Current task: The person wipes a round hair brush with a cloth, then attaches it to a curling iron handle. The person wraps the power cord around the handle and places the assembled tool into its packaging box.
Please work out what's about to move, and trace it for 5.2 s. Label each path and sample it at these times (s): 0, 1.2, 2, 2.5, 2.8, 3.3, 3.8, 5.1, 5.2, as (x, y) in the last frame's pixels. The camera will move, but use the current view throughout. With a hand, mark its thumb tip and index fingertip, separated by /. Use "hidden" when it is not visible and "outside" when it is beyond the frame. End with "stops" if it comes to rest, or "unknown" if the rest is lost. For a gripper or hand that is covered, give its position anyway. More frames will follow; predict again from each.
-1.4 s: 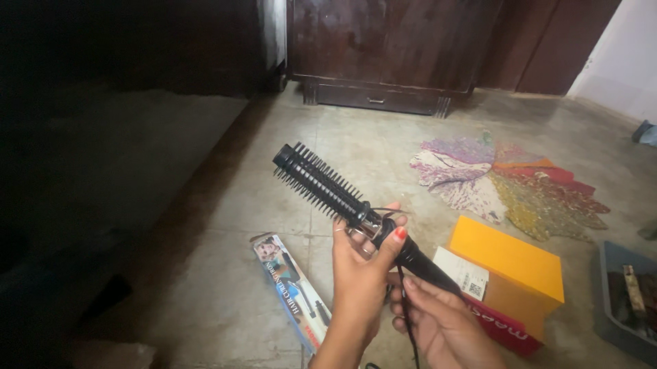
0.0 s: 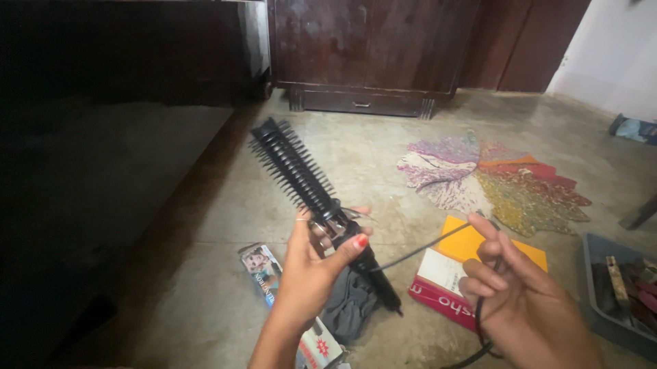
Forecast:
black curling iron with round brush and cord: (335, 222) (343, 231) (278, 209) (152, 168) (250, 189) (347, 229) (356, 236) (379, 236) (377, 236)
left hand: (362, 241)/(342, 206) (358, 231)/(342, 209) (302, 207)/(270, 193) (190, 156)/(144, 152) (284, 184)/(236, 169) (374, 233)/(342, 212) (378, 243)/(330, 210) (390, 239)/(406, 228) (390, 238)/(405, 224)
right hand: (509, 240)/(475, 222) (413, 277)/(374, 293) (397, 319)/(388, 315) (454, 304)/(458, 293) (412, 299)/(405, 267) (383, 283)/(364, 267) (405, 295)/(401, 271) (444, 279)/(417, 273) (444, 275)/(416, 273)

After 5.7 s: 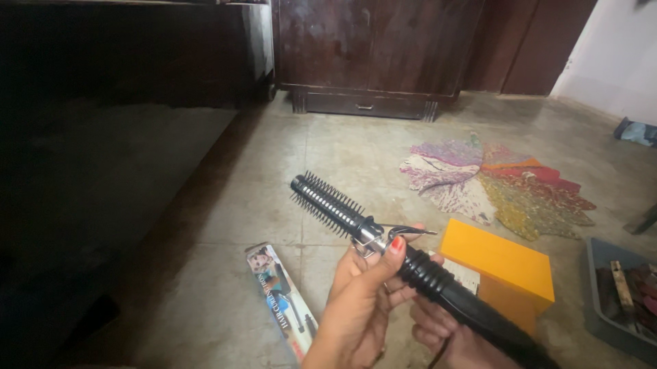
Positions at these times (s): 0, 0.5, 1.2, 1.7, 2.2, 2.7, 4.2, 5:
black curling iron with round brush and cord: (385, 244) (363, 241) (369, 249) (342, 238) (335, 234) (361, 245) (347, 246) (345, 239)
left hand: (397, 244)/(410, 232) (382, 244)/(356, 223) (407, 265)/(362, 234) (380, 256)/(345, 229) (366, 255)/(328, 222) (385, 275)/(330, 228) (365, 259)/(353, 236) (367, 249)/(337, 232)
right hand: (476, 279)/(438, 301) (423, 288)/(405, 284) (426, 290)/(410, 292) (423, 291)/(410, 313) (476, 274)/(455, 278) (525, 266)/(489, 257) (408, 313)/(414, 294) (392, 322)/(380, 296)

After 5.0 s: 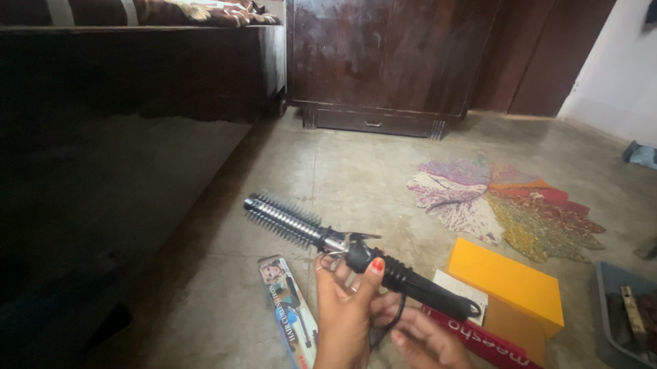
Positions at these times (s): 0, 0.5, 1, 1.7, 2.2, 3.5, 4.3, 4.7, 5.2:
black curling iron with round brush and cord: (355, 253) (341, 252) (351, 254) (360, 259) (341, 253) (314, 249) (351, 254) (358, 256) (340, 250)
left hand: (377, 264)/(348, 247) (372, 270)/(321, 243) (376, 275)/(341, 239) (375, 282)/(359, 244) (360, 264)/(342, 242) (345, 261)/(302, 237) (373, 282)/(331, 232) (374, 280)/(352, 238) (357, 268)/(348, 242)
right hand: (399, 339)/(388, 312) (404, 331)/(390, 329) (480, 296)/(472, 301) (457, 303)/(452, 302) (402, 328)/(394, 341) (403, 317)/(384, 317) (474, 292)/(468, 299) (475, 286)/(471, 287) (411, 317)/(402, 320)

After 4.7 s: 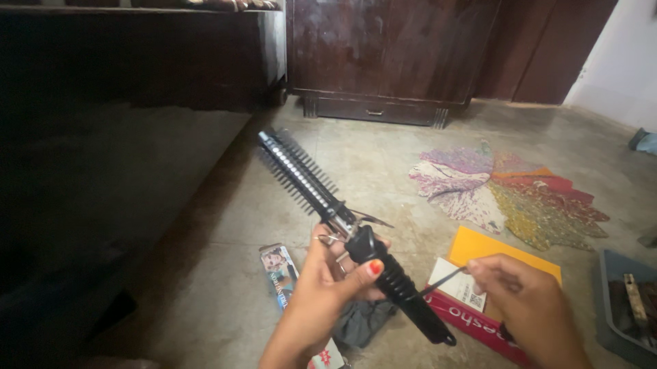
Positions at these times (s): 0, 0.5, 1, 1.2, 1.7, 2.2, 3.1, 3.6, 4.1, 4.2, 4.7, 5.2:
black curling iron with round brush and cord: (358, 241) (340, 235) (323, 232) (328, 233) (339, 240) (303, 238) (355, 240) (361, 239) (367, 242) (375, 243) (391, 255) (385, 250)
left hand: (374, 265)/(353, 223) (357, 253)/(348, 228) (343, 239)/(322, 228) (346, 240)/(325, 225) (359, 246)/(343, 224) (333, 239)/(309, 224) (383, 254)/(354, 224) (395, 257)/(359, 224) (405, 258)/(364, 224) (411, 260)/(370, 226) (424, 274)/(391, 238) (417, 272)/(381, 230)
right hand: (476, 271)/(472, 273) (411, 303)/(402, 306) (392, 306)/(377, 327) (394, 306)/(372, 319) (393, 309)/(376, 318) (431, 321)/(426, 290) (443, 299)/(450, 269) (465, 295)/(476, 277) (466, 289)/(469, 276) (468, 290)/(469, 276) (470, 290)/(467, 271) (475, 293)/(477, 277)

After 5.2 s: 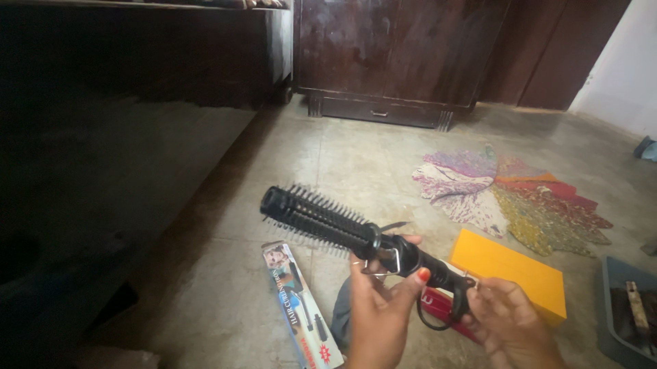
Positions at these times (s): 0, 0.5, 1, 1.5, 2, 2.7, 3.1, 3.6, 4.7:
black curling iron with round brush and cord: (391, 252) (392, 247) (378, 252) (376, 248) (388, 257) (384, 260) (390, 263) (410, 290) (386, 280)
left hand: (424, 274)/(389, 232) (422, 274)/(388, 232) (416, 268)/(366, 234) (413, 264)/(365, 234) (425, 275)/(377, 240) (411, 281)/(381, 249) (413, 288)/(391, 255) (425, 305)/(424, 294) (404, 282)/(398, 282)
right hand: (480, 298)/(482, 282) (478, 305)/(476, 295) (470, 294)/(476, 283) (466, 298)/(476, 271) (471, 291)/(497, 280) (474, 301)/(463, 281) (490, 302)/(478, 290) (473, 308)/(448, 304) (456, 304)/(444, 297)

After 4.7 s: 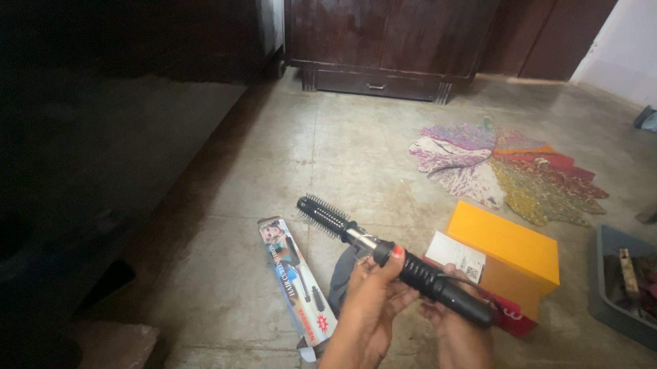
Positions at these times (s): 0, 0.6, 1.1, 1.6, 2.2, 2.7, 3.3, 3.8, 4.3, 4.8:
black curling iron with round brush and cord: (380, 251) (378, 245) (378, 242) (355, 237) (403, 242) (395, 245) (396, 242) (392, 241) (389, 239) (399, 242)
left hand: (397, 253)/(391, 254) (404, 259)/(379, 241) (400, 249)/(377, 244) (375, 241)/(354, 234) (421, 252)/(390, 241) (365, 212)/(383, 221) (384, 225)/(381, 225) (377, 226)/(376, 227) (373, 222)/(374, 222) (383, 232)/(385, 237)
right hand: (449, 274)/(438, 268) (494, 267)/(461, 255) (467, 284)/(463, 249) (466, 277)/(457, 265) (407, 303)/(429, 255) (397, 303)/(415, 256) (399, 302)/(415, 255) (399, 305)/(410, 257) (399, 307)/(406, 258) (402, 306)/(410, 262)

